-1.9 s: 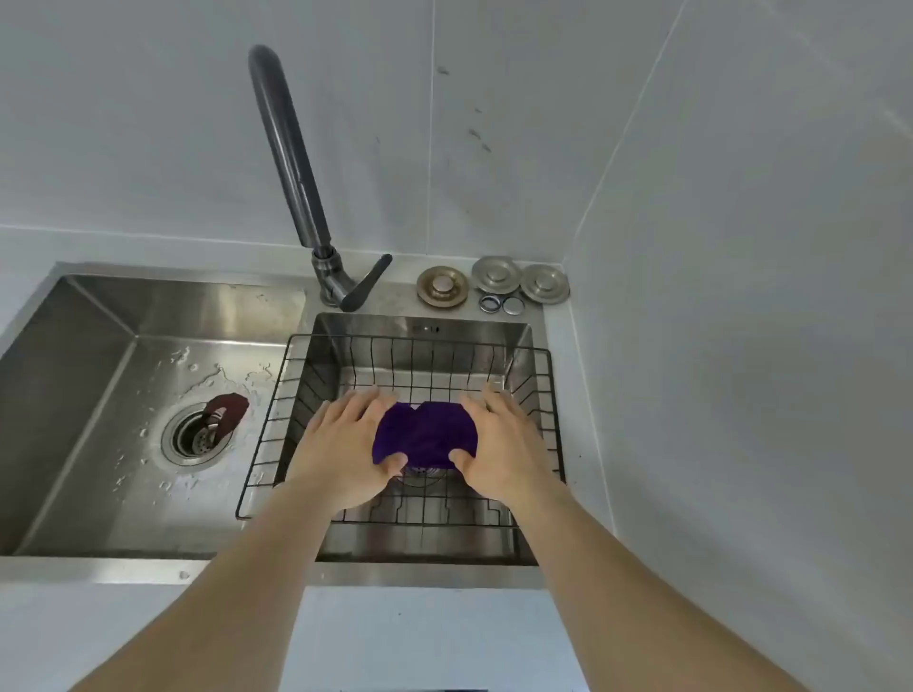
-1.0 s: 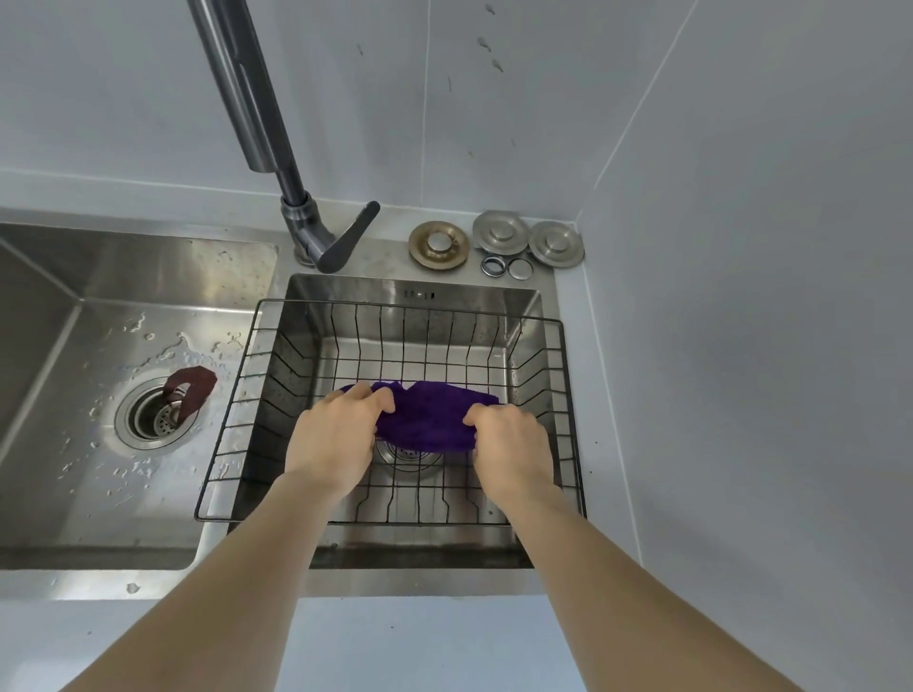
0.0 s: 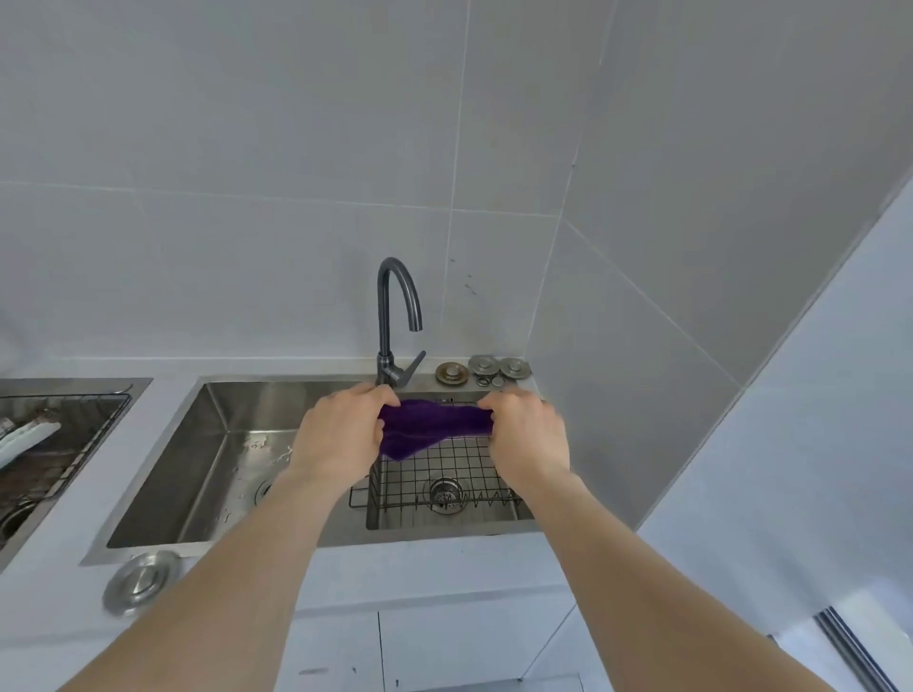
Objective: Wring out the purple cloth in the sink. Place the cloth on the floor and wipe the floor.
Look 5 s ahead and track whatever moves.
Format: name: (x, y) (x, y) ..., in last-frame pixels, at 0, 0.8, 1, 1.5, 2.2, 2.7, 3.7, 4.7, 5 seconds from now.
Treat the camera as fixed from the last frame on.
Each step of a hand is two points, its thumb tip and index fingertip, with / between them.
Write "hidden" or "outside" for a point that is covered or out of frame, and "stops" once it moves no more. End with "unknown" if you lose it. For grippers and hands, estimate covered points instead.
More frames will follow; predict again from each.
purple cloth: (432, 424) (472, 551) (495, 618) outside outside outside outside outside outside
left hand: (377, 417)/(400, 401) (397, 540)/(423, 517) (420, 612)/(447, 587) outside outside outside outside stops
right hand: (503, 428)/(481, 412) (565, 547)/(531, 525) (596, 609)/(556, 588) outside outside outside outside outside outside

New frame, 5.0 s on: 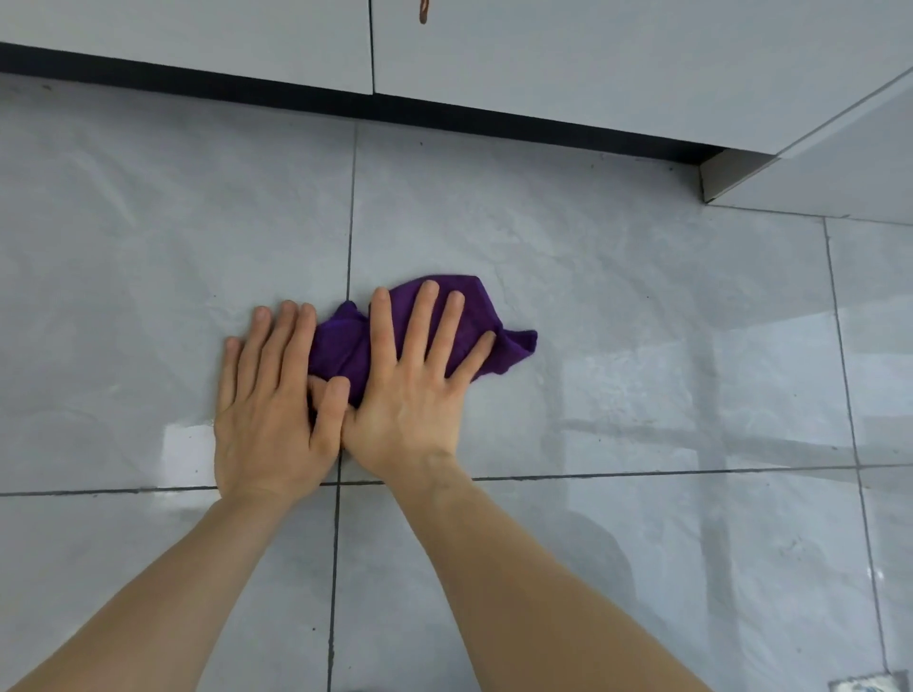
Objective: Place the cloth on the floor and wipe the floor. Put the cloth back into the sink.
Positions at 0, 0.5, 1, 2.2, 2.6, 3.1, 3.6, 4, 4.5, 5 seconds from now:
purple cloth: (418, 340) (544, 460) (428, 454) (578, 484) (573, 474) (517, 518) (489, 608) outside hidden hidden
left hand: (331, 374)/(300, 310) (351, 381)/(308, 313) (352, 379)/(308, 312) (521, 540)/(517, 451) (510, 541)/(540, 474) (423, 584)/(472, 547) (402, 618)/(443, 598) outside unknown
right hand: (330, 373)/(393, 298) (463, 477)/(550, 413) (318, 485)/(412, 407) (594, 511)/(624, 454) (603, 536)/(603, 475) (598, 599)/(557, 547) (586, 645)/(527, 595) outside unknown

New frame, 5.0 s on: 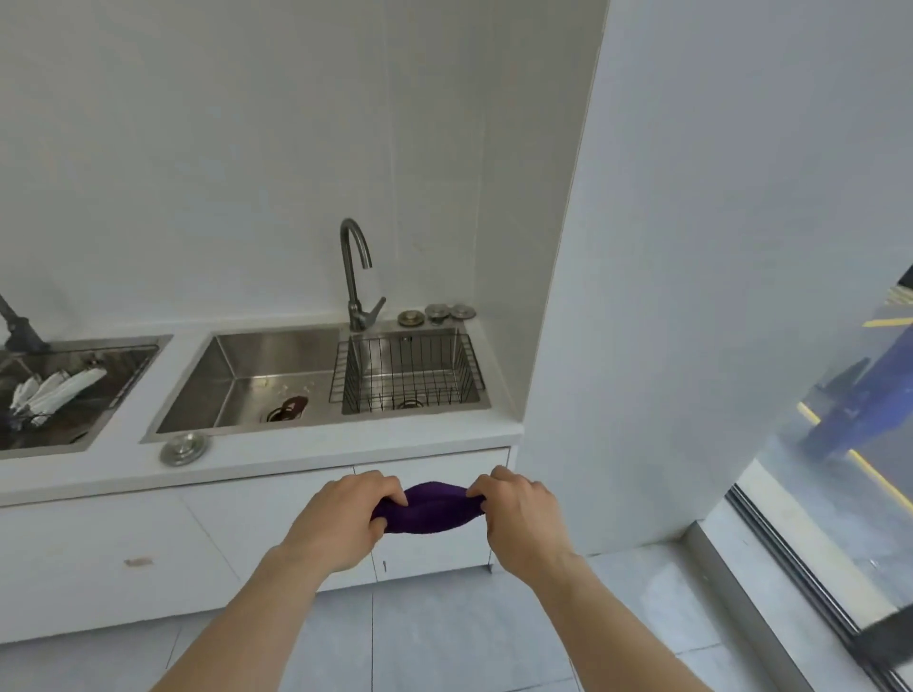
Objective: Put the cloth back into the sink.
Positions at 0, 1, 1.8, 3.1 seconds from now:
purple cloth: (429, 508) (356, 319) (384, 305) (407, 367)
left hand: (378, 517)/(407, 504) (315, 326)/(337, 311) (356, 311)/(370, 299) (387, 378)/(396, 367)
right hand: (502, 502)/(470, 491) (417, 314)/(396, 303) (418, 304)/(407, 294) (428, 374)/(421, 367)

